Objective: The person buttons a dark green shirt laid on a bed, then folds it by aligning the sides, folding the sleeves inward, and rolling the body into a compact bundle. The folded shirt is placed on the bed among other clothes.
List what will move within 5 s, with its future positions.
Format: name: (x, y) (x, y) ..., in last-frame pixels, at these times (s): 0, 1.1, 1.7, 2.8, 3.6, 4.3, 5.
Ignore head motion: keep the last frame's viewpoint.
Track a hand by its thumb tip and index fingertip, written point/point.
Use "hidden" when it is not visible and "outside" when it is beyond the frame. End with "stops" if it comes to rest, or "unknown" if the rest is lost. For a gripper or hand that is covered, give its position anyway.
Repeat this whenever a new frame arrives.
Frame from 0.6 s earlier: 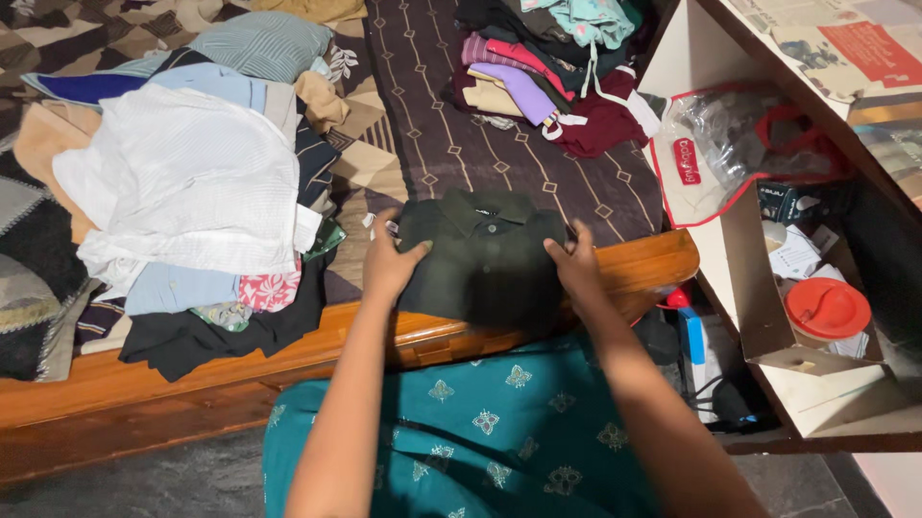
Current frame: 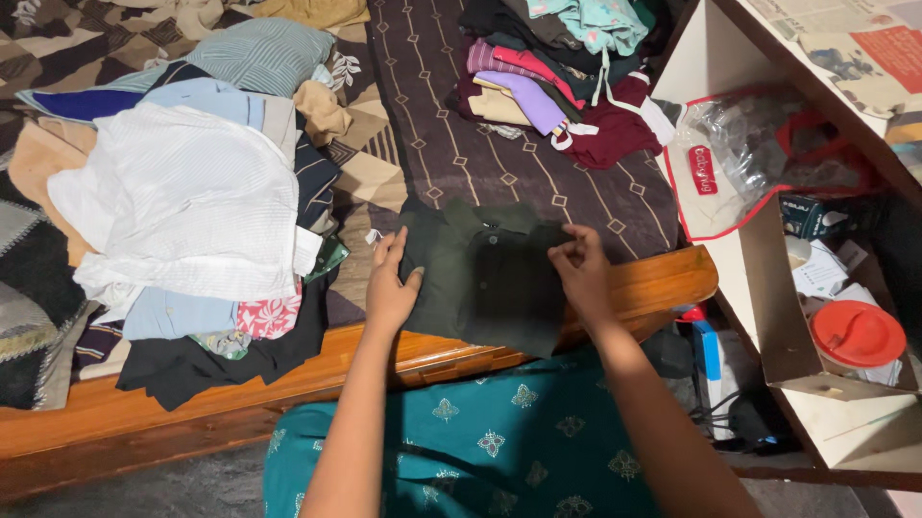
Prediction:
left hand: (421, 272)/(405, 230) (502, 290)/(501, 252) (503, 283)/(498, 249) (472, 249)/(443, 224) (419, 298)/(396, 280) (408, 306)/(397, 302) (449, 347)/(440, 317)
right hand: (552, 249)/(566, 227) (481, 310)/(496, 271) (510, 238)/(544, 221) (519, 300)/(528, 265) (511, 294)/(524, 263) (555, 351)/(543, 308) (559, 325)/(563, 310)

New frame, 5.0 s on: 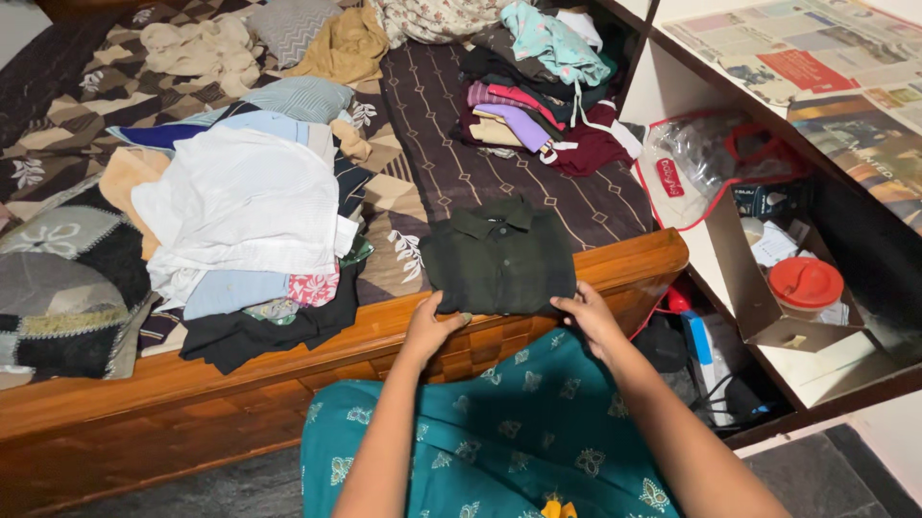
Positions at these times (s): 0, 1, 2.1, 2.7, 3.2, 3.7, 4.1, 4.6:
left hand: (467, 318)/(458, 297) (470, 307)/(465, 304) (459, 279)/(453, 239) (453, 279)/(453, 249) (507, 292)/(497, 263) (504, 300)/(486, 266) (503, 301)/(487, 269) (511, 314)/(509, 266)
right hand: (554, 298)/(556, 289) (568, 290)/(556, 286) (557, 257)/(546, 239) (563, 261)/(553, 243) (515, 285)/(522, 259) (520, 295)/(530, 267) (528, 253)/(534, 249) (532, 283)/(544, 256)

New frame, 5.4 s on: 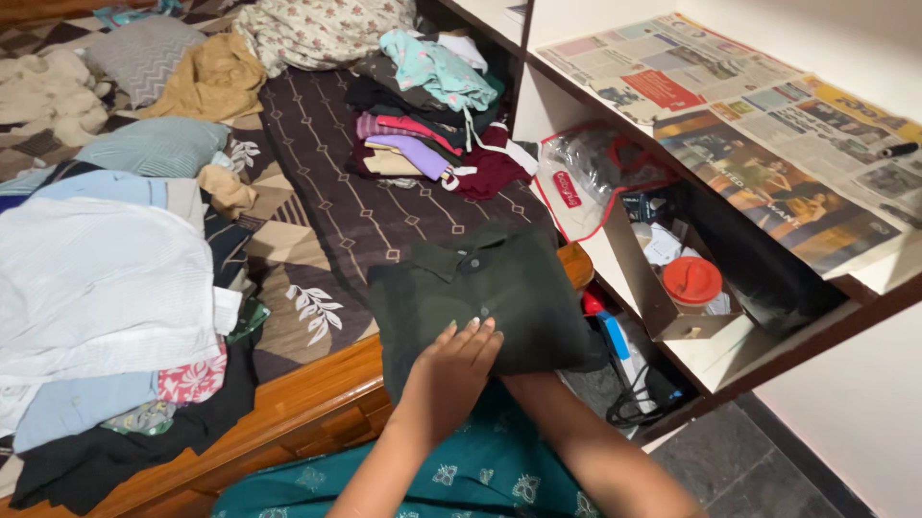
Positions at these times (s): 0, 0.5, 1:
dark green collared shirt: (480, 307) (499, 304) (481, 316)
left hand: (483, 360)/(497, 327) (461, 317)/(433, 274) (413, 323)/(404, 313)
right hand: (516, 288)/(489, 279) (540, 289)/(515, 279) (530, 283)/(507, 273)

